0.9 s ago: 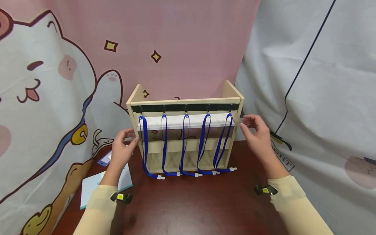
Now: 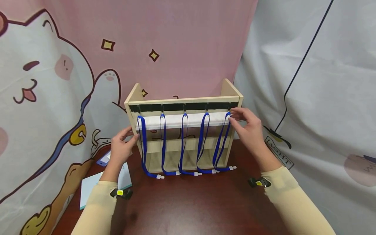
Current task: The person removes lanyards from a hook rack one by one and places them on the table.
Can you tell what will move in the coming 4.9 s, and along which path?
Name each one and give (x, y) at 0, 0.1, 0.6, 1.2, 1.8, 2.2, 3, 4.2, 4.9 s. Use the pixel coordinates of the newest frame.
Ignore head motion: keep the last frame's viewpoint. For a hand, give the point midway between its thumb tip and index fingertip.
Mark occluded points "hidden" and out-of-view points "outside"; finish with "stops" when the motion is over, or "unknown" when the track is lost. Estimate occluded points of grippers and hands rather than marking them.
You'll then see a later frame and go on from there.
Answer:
blue lanyard with white clip: (220, 142) (220, 142) (223, 142) (229, 140) (246, 130) (256, 122) (259, 116) (262, 132) (259, 140)
right hand: (235, 114) (234, 114) (236, 112) (241, 107) (265, 88) (274, 80) (276, 78) (269, 97) (263, 108)

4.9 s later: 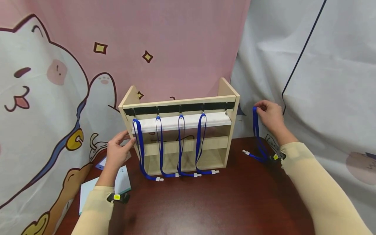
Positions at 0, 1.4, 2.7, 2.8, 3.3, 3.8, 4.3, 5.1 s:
blue lanyard with white clip: (258, 139) (254, 152) (253, 154) (253, 154) (252, 153) (249, 157) stops
right hand: (261, 107) (263, 130) (265, 150) (265, 150) (264, 149) (265, 146) (259, 138) (237, 129)

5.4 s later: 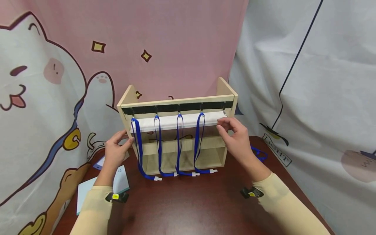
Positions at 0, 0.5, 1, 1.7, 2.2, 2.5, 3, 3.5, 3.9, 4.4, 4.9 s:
blue lanyard with white clip: (198, 144) (198, 144) (198, 144) (202, 144) (209, 143) (221, 141) (239, 139) (266, 138) (281, 131) (291, 132) (286, 135)
right hand: (222, 124) (209, 118) (207, 115) (210, 115) (216, 109) (226, 106) (254, 99) (286, 93) (308, 89) (318, 90) (313, 98)

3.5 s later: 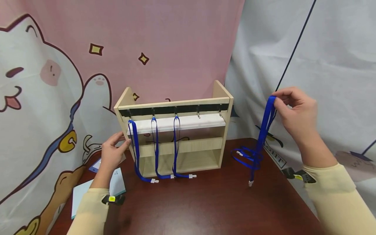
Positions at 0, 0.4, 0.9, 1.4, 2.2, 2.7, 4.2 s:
blue lanyard with white clip: (261, 139) (275, 132) (285, 133) (281, 136) (270, 144) (261, 154) (258, 177)
right hand: (280, 96) (300, 92) (310, 93) (306, 101) (285, 114) (272, 126) (273, 154)

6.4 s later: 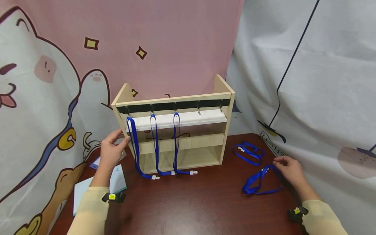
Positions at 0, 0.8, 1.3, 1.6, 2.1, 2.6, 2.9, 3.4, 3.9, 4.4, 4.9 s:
blue lanyard with white clip: (262, 181) (252, 187) stops
blue lanyard with white clip: (176, 144) (176, 144) (176, 144) (176, 144) (176, 144) (176, 145) (176, 145) (177, 144) (190, 144) (210, 141) (239, 134)
right hand: (278, 162) (245, 143) (206, 135) (192, 130) (183, 119) (182, 115) (182, 115) (181, 113) (193, 107) (221, 99) (253, 88)

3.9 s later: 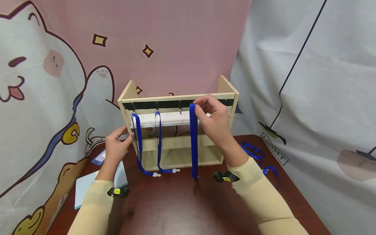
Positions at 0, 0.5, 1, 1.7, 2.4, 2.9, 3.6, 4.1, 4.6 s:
blue lanyard with white clip: (194, 142) (213, 140) (242, 133) (252, 127) (247, 135) (238, 143) (227, 153) (227, 161) (228, 167)
right hand: (199, 105) (226, 98) (258, 89) (272, 87) (262, 102) (246, 115) (231, 128) (235, 136) (241, 142)

